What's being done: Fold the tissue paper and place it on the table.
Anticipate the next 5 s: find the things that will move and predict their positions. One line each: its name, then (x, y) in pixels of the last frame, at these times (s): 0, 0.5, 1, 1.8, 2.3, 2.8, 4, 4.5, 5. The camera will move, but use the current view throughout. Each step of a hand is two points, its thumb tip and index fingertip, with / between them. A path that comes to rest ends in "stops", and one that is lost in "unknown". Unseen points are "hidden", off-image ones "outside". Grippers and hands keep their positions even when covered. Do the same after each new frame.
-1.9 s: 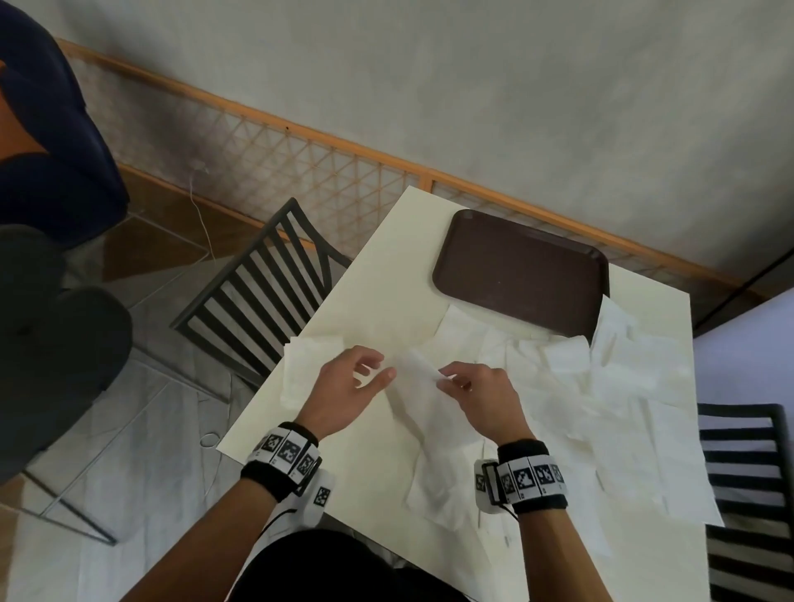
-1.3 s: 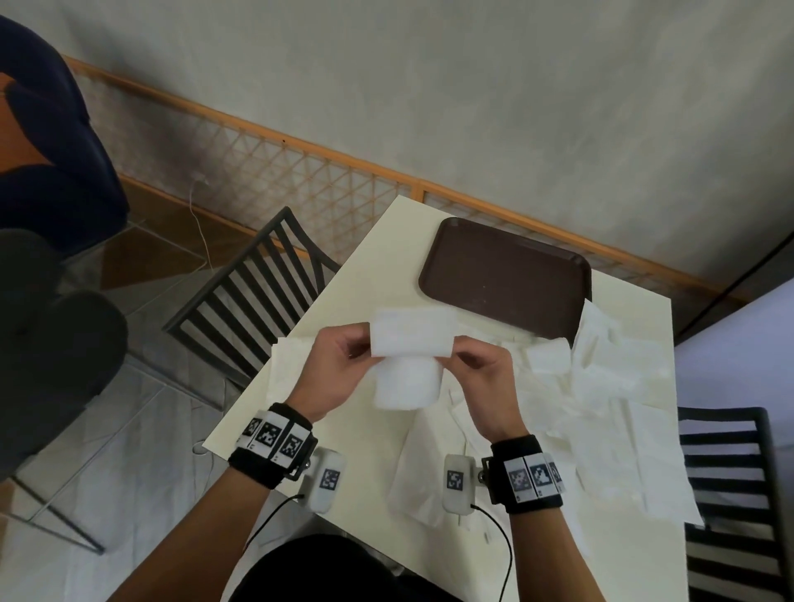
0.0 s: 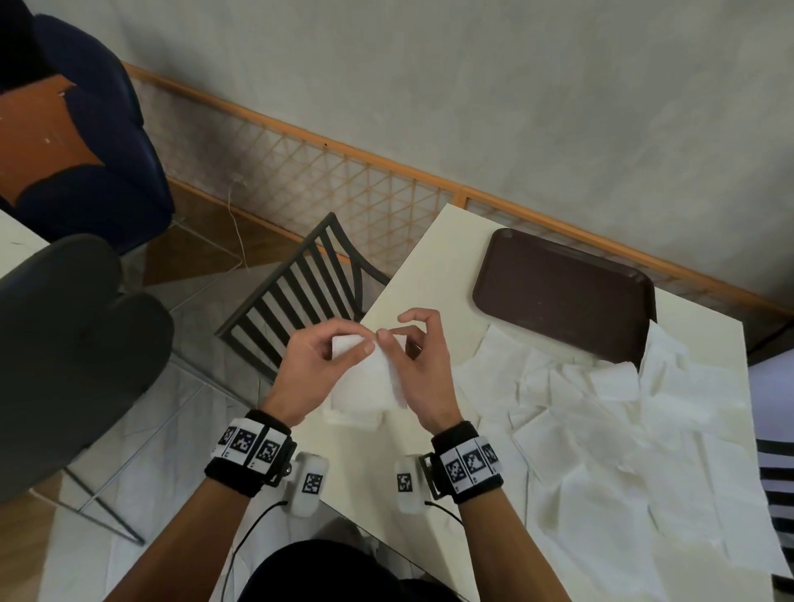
white tissue paper: (366, 376) (355, 349) (372, 384) (402, 404) (402, 404) hidden hidden hidden hidden
white tissue paper: hidden hidden hidden (525, 431) (520, 407) (450, 383) (365, 375) (368, 365) (368, 365)
white tissue paper: hidden hidden hidden hidden hidden hidden hidden (497, 368) (525, 337)
left hand: (370, 347)/(371, 335) (354, 339)/(356, 324) (363, 392)/(366, 355) (484, 407)/(485, 395) (436, 364)/(456, 371) (406, 342)/(426, 346) (358, 384)/(362, 366) (459, 363)/(453, 348) (437, 346)/(441, 338)
right hand: (384, 332)/(404, 322) (383, 340)/(385, 337) (441, 406)/(431, 385) (507, 403)/(525, 364) (507, 375)/(507, 374) (481, 357)/(456, 343) (475, 398)/(482, 386) (485, 345)/(467, 355) (476, 351)/(471, 333)

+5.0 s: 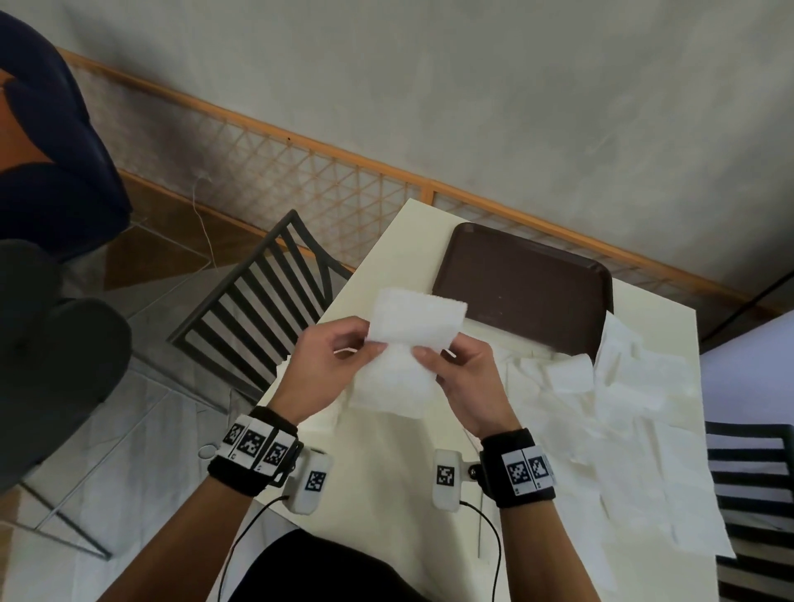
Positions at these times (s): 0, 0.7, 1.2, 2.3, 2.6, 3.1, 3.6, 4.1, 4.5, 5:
white tissue paper: (403, 350) (383, 365) (312, 340) (270, 384) stops
white tissue paper: (454, 348) (454, 348) (454, 348) (419, 330) (378, 375) (378, 363) (370, 337) (337, 334) (311, 347) (306, 344)
left hand: (378, 349)/(382, 340) (339, 324)/(362, 331) (315, 332)/(311, 325) (360, 341)/(378, 369) (392, 364)/(384, 332) (372, 364)/(379, 329) (350, 335)/(359, 324) (337, 354)/(327, 316) (310, 349)/(310, 327) (287, 331)/(289, 322)
right hand: (419, 352)/(415, 333) (431, 340)/(412, 335) (370, 304)/(376, 332) (434, 341)/(439, 350) (400, 398)/(402, 396) (390, 389)/(392, 392) (384, 345)/(382, 352) (349, 343)/(377, 348) (337, 336)/(345, 341) (327, 349)/(340, 347)

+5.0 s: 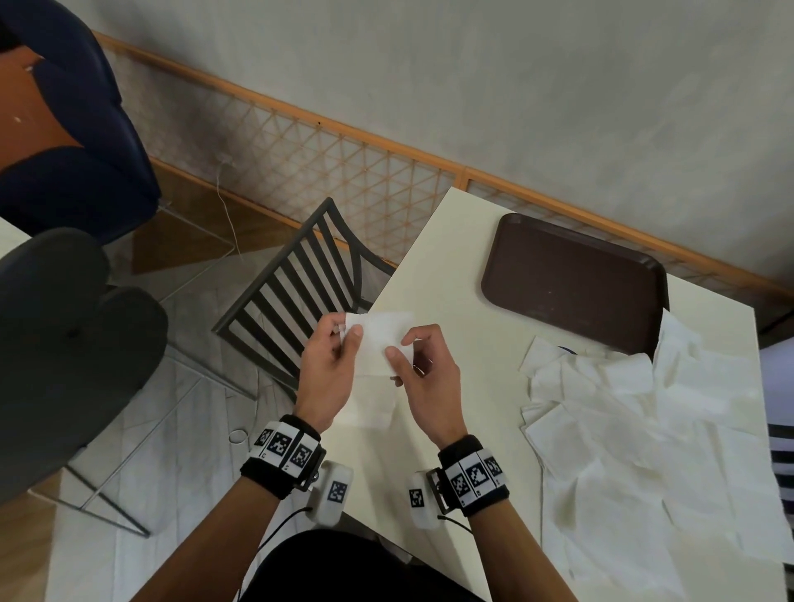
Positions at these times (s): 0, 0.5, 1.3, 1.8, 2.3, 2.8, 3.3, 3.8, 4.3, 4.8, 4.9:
white tissue paper: (377, 343) (368, 363) (372, 394) stops
white tissue paper: hidden hidden (563, 466) (600, 450) (598, 452) (603, 466) (555, 373) (503, 362) (442, 374) (404, 352) (386, 347)
left hand: (356, 329)/(357, 320) (368, 386)/(363, 336) (445, 420)/(444, 385) (572, 440)/(571, 437) (553, 419)/(552, 427) (573, 416)/(571, 421) (519, 351)/(512, 338) (433, 319)/(453, 320) (401, 331)/(417, 347) (393, 323)/(379, 328) (382, 336)/(365, 328)
right hand: (396, 347)/(410, 346) (383, 371)/(389, 341) (573, 448)/(550, 416) (618, 422)/(659, 449) (614, 418)/(635, 448) (560, 436)/(578, 377) (536, 359)/(536, 351) (500, 335)/(502, 333) (491, 315)/(467, 315) (436, 314)/(447, 326) (405, 342)/(421, 341)

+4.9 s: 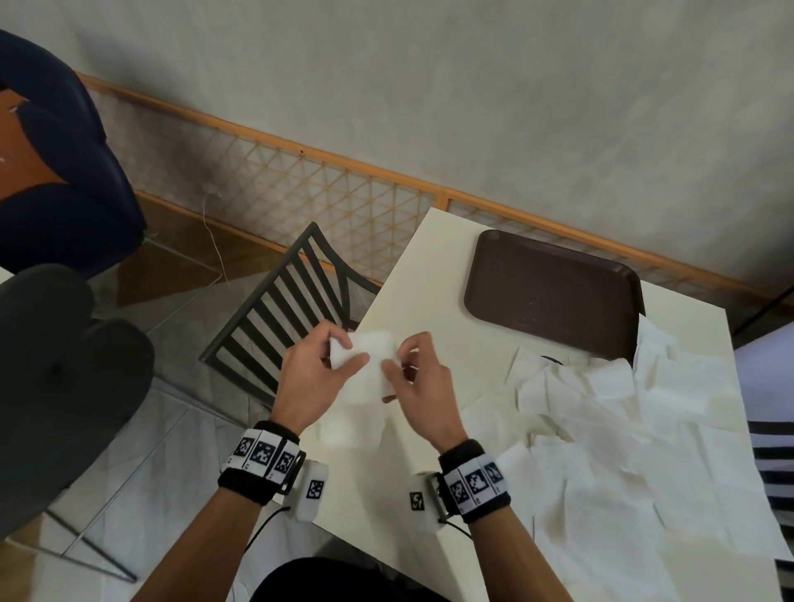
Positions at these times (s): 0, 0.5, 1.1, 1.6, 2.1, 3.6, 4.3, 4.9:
white tissue paper: (365, 364) (362, 400) (380, 416) (380, 416) (380, 416) hidden hidden hidden
white tissue paper: (484, 425) (466, 411) (439, 392) (441, 379) (421, 379) (345, 393) stops
white tissue paper: hidden hidden hidden hidden hidden (568, 493) (550, 457) (593, 427)
left hand: (366, 355)/(349, 347) (349, 400)/(349, 379) (448, 400)/(439, 380) (400, 355)/(418, 349) (381, 340)/(405, 351) (465, 481)/(472, 468) (521, 451)/(514, 468) (582, 419)/(574, 417)
right hand: (389, 359)/(404, 357) (465, 403)/(473, 381) (452, 371)/(450, 356) (461, 364)/(458, 361) (471, 335)/(464, 339) (566, 459)/(561, 441) (580, 444)/(613, 458) (615, 432)/(635, 442)

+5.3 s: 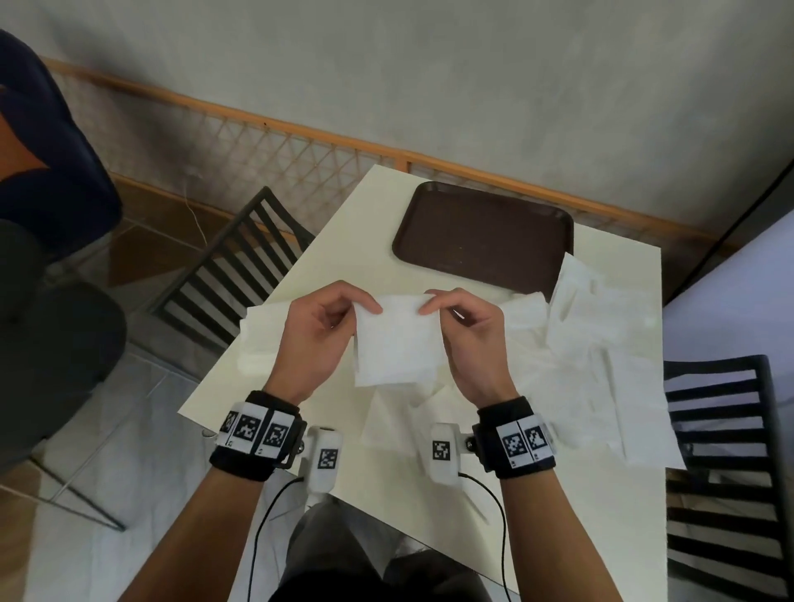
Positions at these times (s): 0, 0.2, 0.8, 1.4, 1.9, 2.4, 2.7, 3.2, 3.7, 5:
white tissue paper: (397, 340) (362, 326) (244, 277) (270, 321) (262, 321) (262, 321) (262, 321) (262, 321) (262, 321) hidden
white tissue paper: hidden hidden hidden (396, 369) (396, 369) (400, 381) (393, 347) (361, 296) (335, 306) (243, 292)
left hand: (361, 313)/(372, 312) (324, 302)/(336, 305) (232, 247)/(240, 276) (268, 339)/(267, 320) (381, 383)/(373, 364) (390, 388)/(377, 361) (386, 352)/(376, 347) (360, 307)/(357, 300) (316, 300)/(333, 284) (267, 294)/(259, 289)
right hand: (431, 317)/(424, 317) (403, 313)/(391, 309) (306, 247)/(310, 271) (338, 330)/(338, 319) (443, 355)/(443, 354) (431, 362)/(441, 366) (435, 312)/(448, 325) (400, 303)/(395, 297) (364, 295)/(365, 286) (264, 292)/(288, 287)

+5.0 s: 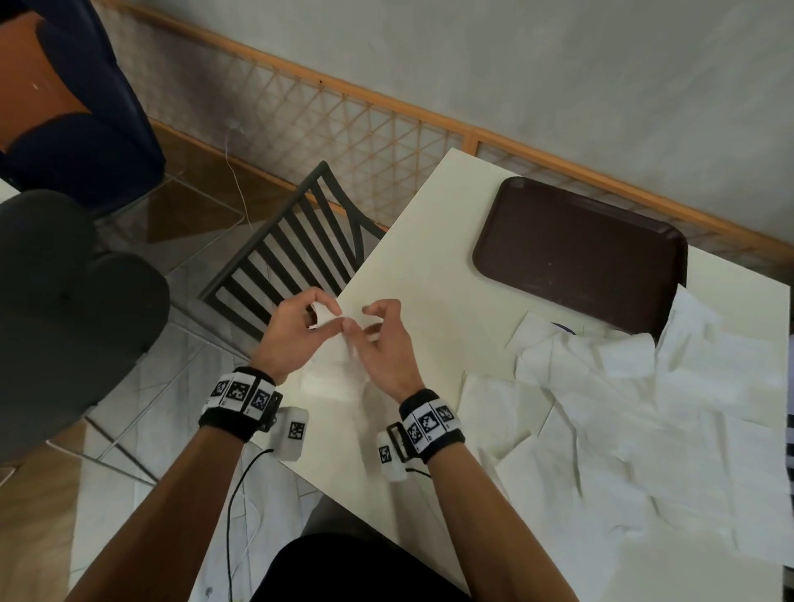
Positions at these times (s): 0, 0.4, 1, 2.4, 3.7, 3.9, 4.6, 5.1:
white tissue paper: (337, 341) (349, 349) (346, 359) (346, 359) hidden hidden hidden hidden
white tissue paper: (486, 410) (486, 410) (478, 434) (497, 399) (339, 347) (345, 352) (346, 369) (346, 369)
white tissue paper: hidden hidden hidden (455, 391) (455, 391) (455, 391) (441, 394) (460, 357)
left hand: (346, 320)/(338, 313) (336, 343)/(339, 331) (438, 401)/(441, 388) (462, 370)/(482, 347) (329, 331)/(326, 311) (331, 354)/(324, 329) (440, 377)/(421, 348) (437, 352)/(440, 349)
right hand: (345, 319)/(369, 312) (371, 346)/(368, 344) (516, 395)/(515, 394) (508, 376)/(509, 363) (363, 339)/(362, 332) (384, 355)/(378, 343) (472, 358)/(480, 363) (478, 355)/(477, 358)

